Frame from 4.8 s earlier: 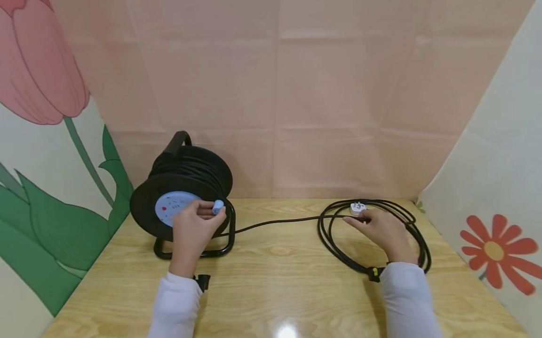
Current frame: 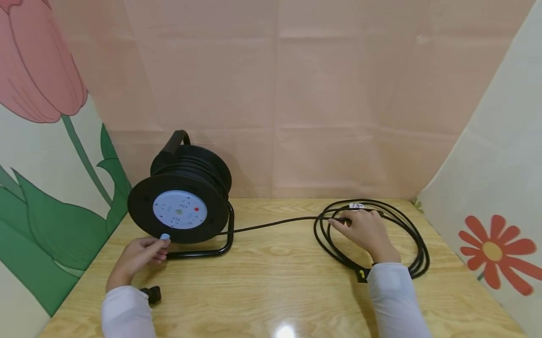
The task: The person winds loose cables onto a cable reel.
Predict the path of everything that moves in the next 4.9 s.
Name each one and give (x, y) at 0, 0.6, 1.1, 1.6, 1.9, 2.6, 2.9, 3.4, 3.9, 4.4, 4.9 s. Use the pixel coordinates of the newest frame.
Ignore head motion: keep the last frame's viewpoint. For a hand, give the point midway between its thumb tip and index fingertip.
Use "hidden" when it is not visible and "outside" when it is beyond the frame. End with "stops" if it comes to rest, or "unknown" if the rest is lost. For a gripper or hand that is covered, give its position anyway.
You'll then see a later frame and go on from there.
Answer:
left hand: (182, 244) (175, 240) (167, 236) (158, 230) (154, 224) (150, 216) (150, 211) (152, 202) (154, 194) (162, 187) (171, 184)
right hand: (348, 223) (351, 232) (349, 232) (341, 226) (339, 228) (344, 227) (337, 224) (329, 226) (327, 228) (321, 226) (316, 225)

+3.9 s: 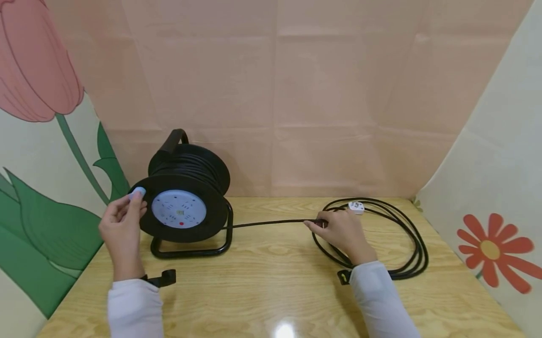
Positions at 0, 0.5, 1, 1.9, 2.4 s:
left hand: (153, 194) (161, 187) (169, 184) (200, 183) (219, 191)
right hand: (327, 227) (320, 225) (315, 224) (298, 217) (282, 217)

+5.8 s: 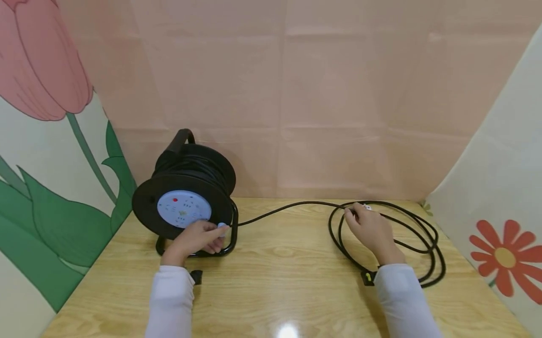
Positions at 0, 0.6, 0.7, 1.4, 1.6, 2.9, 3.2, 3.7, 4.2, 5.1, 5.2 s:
left hand: (239, 235) (231, 242) (230, 242) (221, 247) (217, 247) (204, 248) (198, 247) (183, 242) (175, 236) (164, 229) (162, 227)
right hand: (360, 215) (349, 221) (348, 222) (349, 229) (350, 228) (365, 231) (370, 227) (361, 222) (361, 225) (358, 229) (356, 229)

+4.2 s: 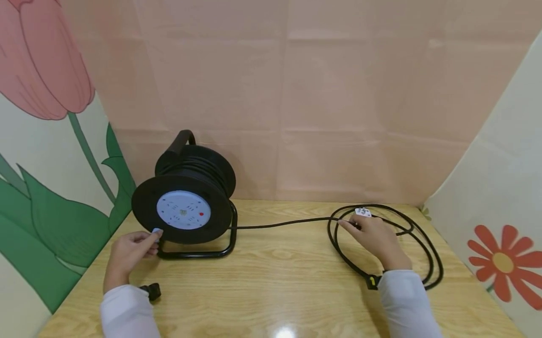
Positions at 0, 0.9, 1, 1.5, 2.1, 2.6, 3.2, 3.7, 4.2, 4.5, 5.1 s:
left hand: (174, 237) (163, 230) (161, 227) (156, 220) (153, 211) (154, 203) (160, 191) (170, 187) (187, 183) (195, 184) (212, 187)
right hand: (360, 228) (358, 232) (355, 232) (353, 233) (349, 231) (352, 233) (356, 229) (356, 225) (352, 219) (348, 220) (342, 228)

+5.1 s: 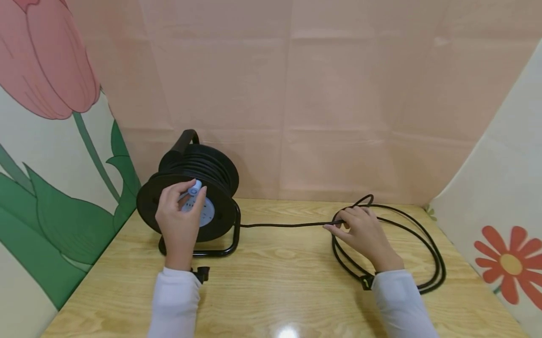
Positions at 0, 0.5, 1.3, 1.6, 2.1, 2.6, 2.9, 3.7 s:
black cable with white plug: (377, 238) (377, 239) (377, 240) (377, 241) (377, 241) (377, 242) (376, 242) (392, 252)
left hand: (215, 186) (226, 191) (236, 200) (238, 204) (241, 211) (243, 219) (243, 222) (239, 234)
right hand: (346, 228) (341, 230) (340, 234) (338, 234) (342, 234) (355, 224) (358, 218) (348, 231)

